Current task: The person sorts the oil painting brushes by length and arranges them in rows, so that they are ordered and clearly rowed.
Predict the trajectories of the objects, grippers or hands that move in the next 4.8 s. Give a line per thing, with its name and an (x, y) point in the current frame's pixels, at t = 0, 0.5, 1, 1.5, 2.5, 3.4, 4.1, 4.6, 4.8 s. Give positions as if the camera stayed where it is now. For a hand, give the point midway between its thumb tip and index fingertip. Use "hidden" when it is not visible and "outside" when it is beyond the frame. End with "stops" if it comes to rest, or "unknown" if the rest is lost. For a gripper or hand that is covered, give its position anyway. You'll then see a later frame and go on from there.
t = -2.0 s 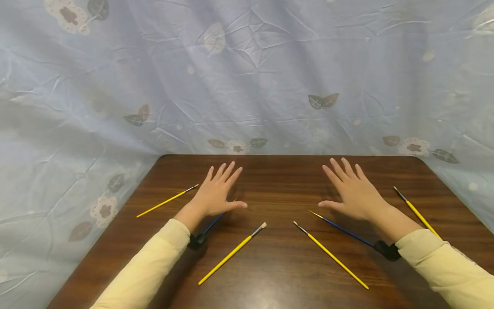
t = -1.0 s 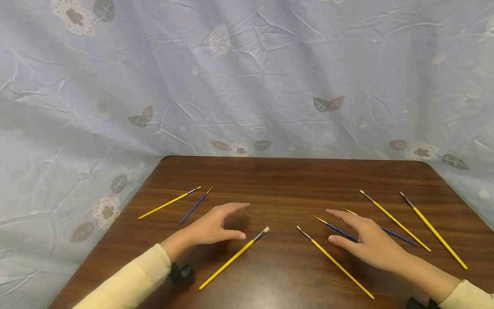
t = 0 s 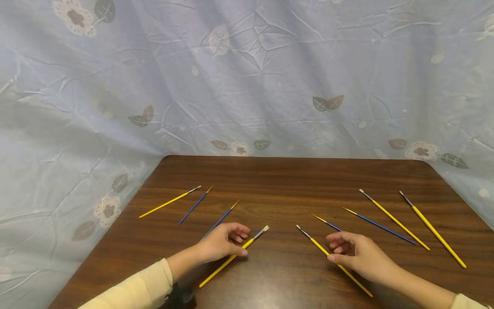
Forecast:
yellow paintbrush with wide bristles: (233, 257) (233, 257) (233, 257) (234, 254) (241, 244) (240, 240) (253, 217) (260, 202) (262, 198)
slim yellow paintbrush: (336, 262) (336, 262) (334, 261) (334, 259) (334, 257) (328, 241) (314, 208) (306, 195) (304, 191)
left hand: (248, 241) (249, 244) (248, 245) (249, 244) (248, 242) (252, 224) (259, 202) (262, 189) (265, 187)
right hand: (325, 247) (323, 252) (320, 255) (322, 254) (324, 252) (320, 234) (308, 203) (302, 190) (300, 186)

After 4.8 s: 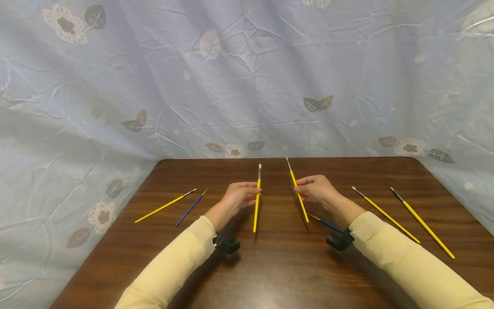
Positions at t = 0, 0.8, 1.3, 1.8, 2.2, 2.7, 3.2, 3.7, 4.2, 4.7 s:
yellow paintbrush with wide bristles: (257, 198) (263, 185) (263, 182) (267, 180) stops
slim yellow paintbrush: (297, 190) (288, 180) (286, 180) (285, 179) (284, 180) stops
left hand: (259, 187) (264, 175) (263, 173) (267, 173) (269, 173) stops
right hand: (294, 185) (286, 176) (283, 176) (283, 174) (282, 175) stops

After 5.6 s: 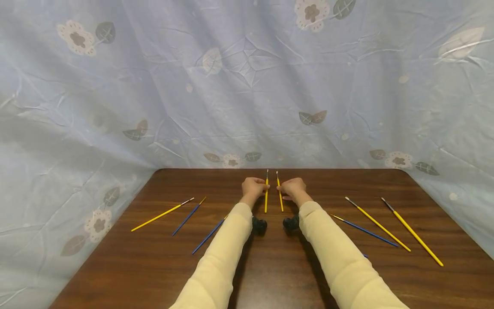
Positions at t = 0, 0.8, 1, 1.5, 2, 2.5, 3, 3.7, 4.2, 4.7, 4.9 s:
left hand: (267, 184) (266, 180) (265, 179) (251, 185) (229, 193) (199, 196) (170, 200) (156, 204) (157, 204) (161, 206) (162, 208)
right hand: (278, 186) (281, 178) (282, 178) (292, 181) (309, 185) (334, 191) (355, 196) (368, 209) (369, 210) (365, 212) (365, 213)

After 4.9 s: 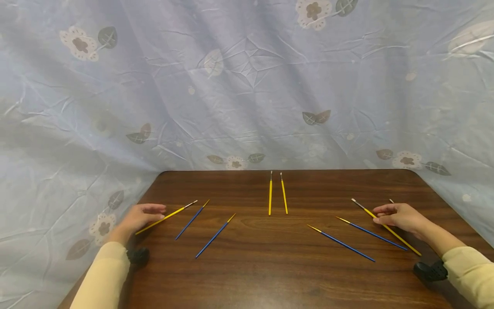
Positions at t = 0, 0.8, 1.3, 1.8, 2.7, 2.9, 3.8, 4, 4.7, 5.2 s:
slim yellow paintbrush: (167, 217) (166, 217) (166, 217) (167, 216) (167, 215) (166, 214) (175, 209) (177, 208) (202, 201) (223, 200)
long yellow paintbrush: (386, 227) (386, 227) (386, 226) (385, 226) (385, 224) (385, 224) (383, 215) (381, 214) (368, 209) (350, 207)
left hand: (165, 211) (168, 215) (168, 216) (168, 214) (168, 214) (167, 212) (176, 206) (180, 204) (203, 197) (224, 197)
right hand: (371, 215) (370, 217) (370, 218) (371, 217) (373, 214) (373, 214) (371, 204) (368, 203) (356, 198) (339, 196)

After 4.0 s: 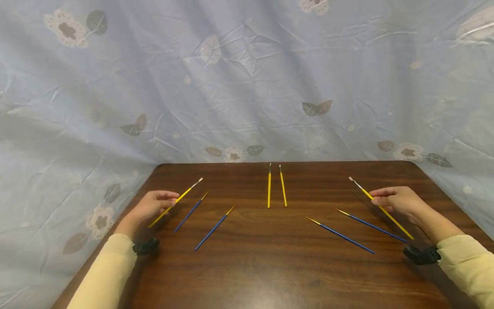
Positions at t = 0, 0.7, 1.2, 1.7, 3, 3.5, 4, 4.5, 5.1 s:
slim yellow paintbrush: (175, 203) (200, 195) (221, 194) (234, 189) (253, 183) stops
long yellow paintbrush: (381, 208) (368, 203) (350, 201) (330, 194) (295, 184) stops
left hand: (177, 198) (201, 191) (222, 191) (234, 185) (254, 180) stops
right hand: (368, 197) (356, 191) (339, 190) (323, 184) (293, 175) stops

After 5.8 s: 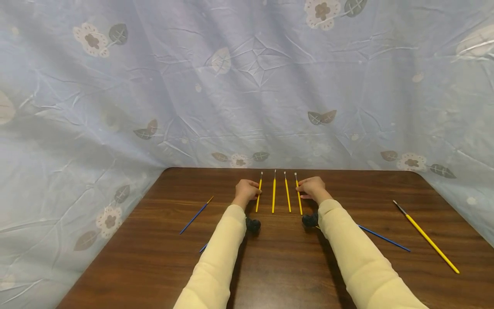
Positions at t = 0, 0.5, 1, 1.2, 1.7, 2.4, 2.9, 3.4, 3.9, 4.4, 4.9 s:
right hand: (296, 186) (296, 185) (297, 185) (296, 185) (297, 182) (321, 172) (346, 173) (376, 181) (399, 199) (415, 216) (414, 219)

